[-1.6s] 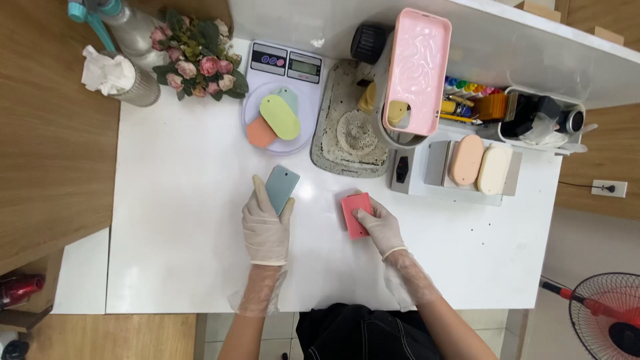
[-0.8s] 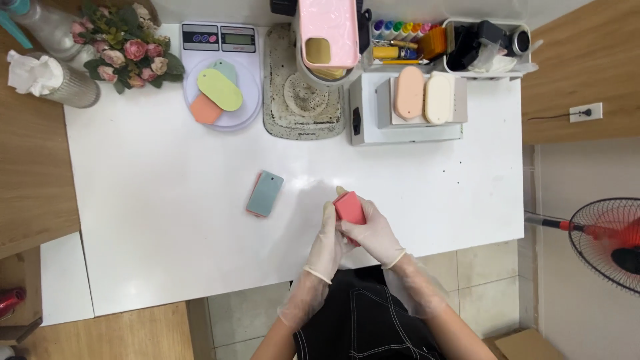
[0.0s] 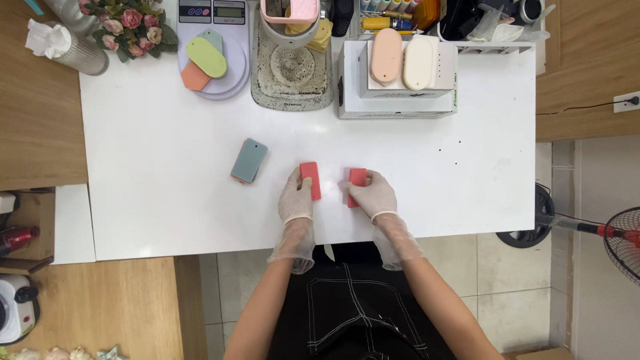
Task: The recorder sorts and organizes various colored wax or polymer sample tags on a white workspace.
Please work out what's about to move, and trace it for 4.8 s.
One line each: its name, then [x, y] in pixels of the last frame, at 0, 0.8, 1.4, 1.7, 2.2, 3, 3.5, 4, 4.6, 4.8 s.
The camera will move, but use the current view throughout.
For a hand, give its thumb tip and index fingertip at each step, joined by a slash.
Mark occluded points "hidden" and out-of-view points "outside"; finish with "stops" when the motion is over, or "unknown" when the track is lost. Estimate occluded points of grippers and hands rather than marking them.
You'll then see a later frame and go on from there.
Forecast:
blue-gray rectangular tag: [249, 160] [249, 160] [248, 159] [245, 153] [230, 179] [275, 169] [284, 161] [279, 158] [245, 187] [236, 197]
coral red rectangular tag: [357, 186] [338, 164] [333, 169] stops
salmon pink rectangular tag: hidden hidden hidden hidden [244, 174] [293, 190] [294, 181] [295, 172] [289, 173] [289, 173]
gray hexagonal tag: hidden hidden hidden hidden [247, 184] [334, 211] [361, 189] [357, 177] [378, 191] [369, 204]
left hand: [307, 179]/[298, 170] [307, 174]/[301, 160] [268, 164]/[220, 149] [255, 161]/[223, 137] [234, 178]/[250, 168] [295, 178]/[273, 171] [299, 166]/[273, 160] [293, 158]/[277, 164] [264, 188]/[238, 191] [253, 198]/[226, 196]
right hand: [347, 185]/[364, 175] [326, 168]/[350, 150] [365, 180]/[373, 161] [378, 194]/[381, 178] [242, 178]/[250, 157] [346, 206]/[339, 200] [370, 181]/[360, 174] [359, 170]/[354, 166] [383, 186]/[379, 184] [375, 197]/[371, 194]

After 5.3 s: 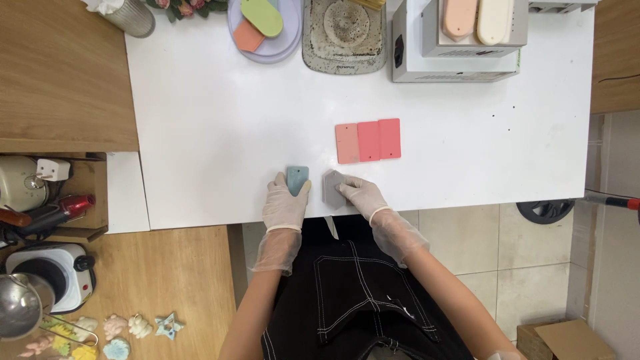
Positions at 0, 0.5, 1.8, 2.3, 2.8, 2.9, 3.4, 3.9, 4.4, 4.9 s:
gray hexagonal tag: [335, 189] [325, 186] [315, 192] stops
lime green oval tag: [261, 15] [261, 15] [236, 63] [225, 89] [216, 111] stops
sage green hexagonal tag: [267, 6] [267, 6] [267, 6] [267, 6] [263, 14] [253, 12] [255, 181] [273, 189] stops
orange hexagonal tag: [248, 36] [248, 36] [248, 36] [248, 36] [248, 36] [248, 36] [248, 36] [248, 36] [252, 38] [275, 116]
left hand: [308, 186]/[278, 177] [296, 194]/[286, 172] [261, 79]/[212, 23] [255, 65]/[209, 32] [265, 21]/outside [263, 23]/outside [268, 186]/[234, 168] [282, 199]/[255, 176] [262, 58]/[226, 15] [289, 121]/[252, 104]
right hand: [339, 187]/[336, 183] [330, 185]/[332, 170] [372, 169]/[376, 153] [366, 165]/[369, 152] [377, 170]/[381, 158] [378, 169]/[382, 156] [348, 177]/[348, 165] [352, 186]/[353, 173] [359, 191]/[360, 180] [377, 186]/[378, 176]

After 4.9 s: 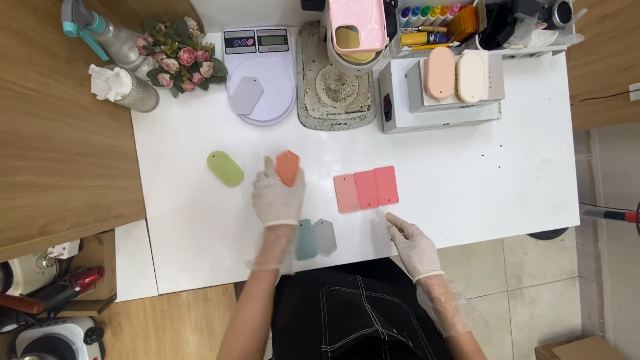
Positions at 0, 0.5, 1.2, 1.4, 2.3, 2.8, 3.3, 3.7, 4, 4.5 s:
salmon pink rectangular tag: [346, 193] [346, 193] [346, 193] [346, 193] [375, 189] [421, 189] [409, 188] stops
orange hexagonal tag: [287, 168] [335, 192] [331, 188] [332, 189] [334, 188] [349, 187] [354, 189] [351, 190] [345, 186] [345, 186]
peach oval tag: [440, 73] [440, 73] [440, 73] [440, 73] [440, 73] [440, 73] [440, 73] [440, 73] [444, 67] [459, 88]
left hand: [301, 173]/[264, 159] [347, 214]/[316, 168] [338, 209]/[329, 169] [339, 210]/[329, 166] [333, 210]/[325, 168] [348, 209]/[344, 168] [364, 214]/[350, 166] [365, 214]/[342, 168] [359, 215]/[329, 172] [337, 218]/[302, 180]
right hand: [390, 230]/[390, 219] [402, 185]/[412, 172] [391, 188]/[405, 174] [389, 190]/[402, 174] [380, 188]/[378, 176] [420, 178]/[416, 173] [417, 186]/[430, 177] [447, 123]/[479, 91] [419, 89]/[465, 45] [437, 104]/[486, 66]

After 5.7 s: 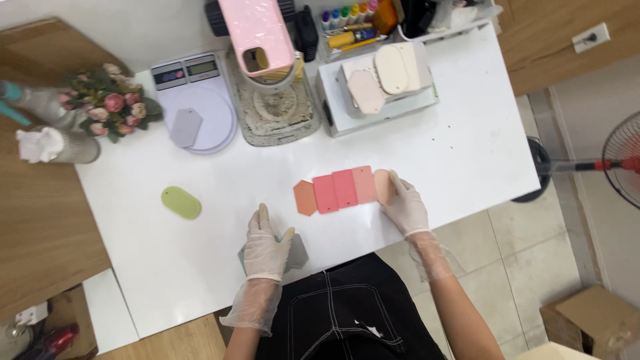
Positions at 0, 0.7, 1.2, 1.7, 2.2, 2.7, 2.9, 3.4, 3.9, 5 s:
lime green oval tag: [181, 202] [181, 202] [181, 202] [181, 202] [181, 194] [189, 197] [231, 204] [331, 228] [331, 231] [327, 232]
peach oval tag: [384, 187] [376, 176] stops
lavender hexagonal tag: [186, 128] [176, 125] [208, 154] [318, 225] [310, 235] stops
left hand: [292, 232]/[259, 205] [193, 133]/[140, 115] [207, 154]/[203, 156] [268, 232]/[261, 225] [207, 210]/[154, 179] [208, 206]/[150, 180] [226, 205]/[200, 188] [328, 232]/[323, 206] [272, 135]/[259, 108] [274, 83]/[277, 52]
right hand: [383, 202]/[391, 170] [385, 197]/[399, 163] [352, 208]/[356, 186] [324, 225]/[323, 220] [318, 241]/[319, 218] [315, 237]/[314, 214] [302, 225]/[306, 202] [334, 229]/[332, 224] [333, 235]/[336, 216] [335, 235]/[333, 212]

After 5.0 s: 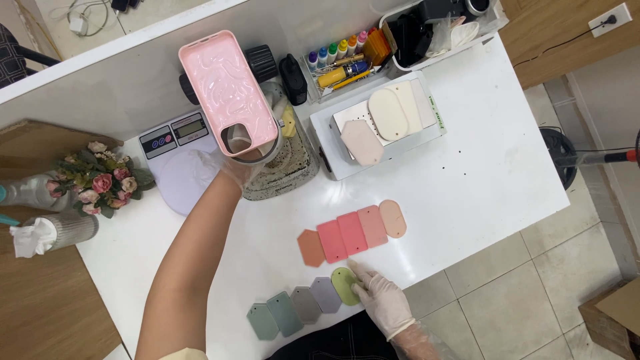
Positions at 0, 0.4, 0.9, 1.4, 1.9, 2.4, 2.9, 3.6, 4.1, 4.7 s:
stack of yellow tags: [288, 122] [285, 139] [271, 230] [279, 300] [291, 312] [368, 311] [381, 285] [347, 309] [367, 308] [384, 291]
mustard rectangular tag: hidden hidden hidden [322, 285] [419, 226] [395, 266] [406, 278] stops
mustard rectangular tag: hidden hidden hidden hidden hidden hidden [404, 278] [411, 248] [414, 260] [420, 261]
left hand: [275, 130]/[274, 100] [281, 149]/[276, 126] [276, 228]/[281, 209] [286, 296]/[286, 274] [298, 306]/[289, 283] [369, 299]/[354, 285] [388, 277]/[372, 264] [350, 299]/[342, 284] [367, 297]/[359, 282] [393, 278]/[379, 265]
right hand: [355, 288]/[351, 262] [359, 274]/[354, 251] [324, 252]/[322, 221] [330, 269]/[320, 262] [425, 220]/[421, 212] [393, 257]/[386, 247] [405, 292]/[392, 264] [412, 245]/[409, 228] [412, 256]/[413, 226] [418, 278]/[408, 264]

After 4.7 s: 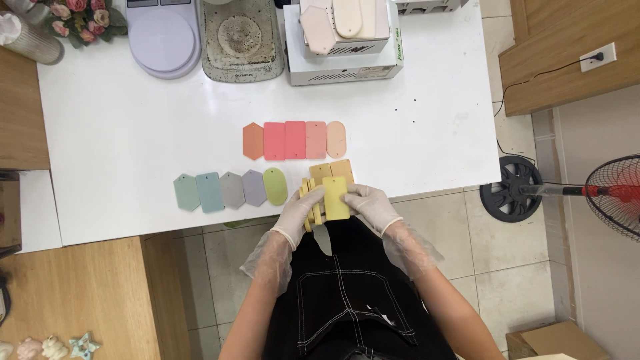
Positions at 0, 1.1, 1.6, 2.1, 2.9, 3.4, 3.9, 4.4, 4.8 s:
stack of yellow tags: [311, 204] [329, 195] [339, 188] [317, 209] [319, 199] [294, 209] [299, 188] [326, 191] [324, 214]
light yellow rectangular tag: [336, 198] [367, 131] stops
light yellow rectangular tag: hidden hidden [373, 180] [380, 137] [387, 129] stops
mustard rectangular tag: hidden hidden hidden hidden [323, 161] [364, 176] [359, 172] [363, 165] [363, 165]
yellow hexagonal tag: hidden hidden hidden hidden hidden hidden hidden [332, 190] [356, 187]
left hand: [320, 189]/[316, 185] [331, 178]/[326, 177] [345, 174]/[339, 174] [320, 190]/[315, 192] [326, 184]/[326, 185] [299, 190]/[298, 190] [306, 170]/[303, 170] [327, 175]/[326, 177] [330, 173]/[337, 184]
right hand: [343, 196]/[341, 189] [341, 200]/[336, 176] [377, 183]/[372, 170] [385, 133]/[384, 124] [337, 171]/[333, 173] [378, 186]/[375, 188] [370, 185]/[375, 175] [335, 192]/[339, 175] [367, 186]/[363, 181]

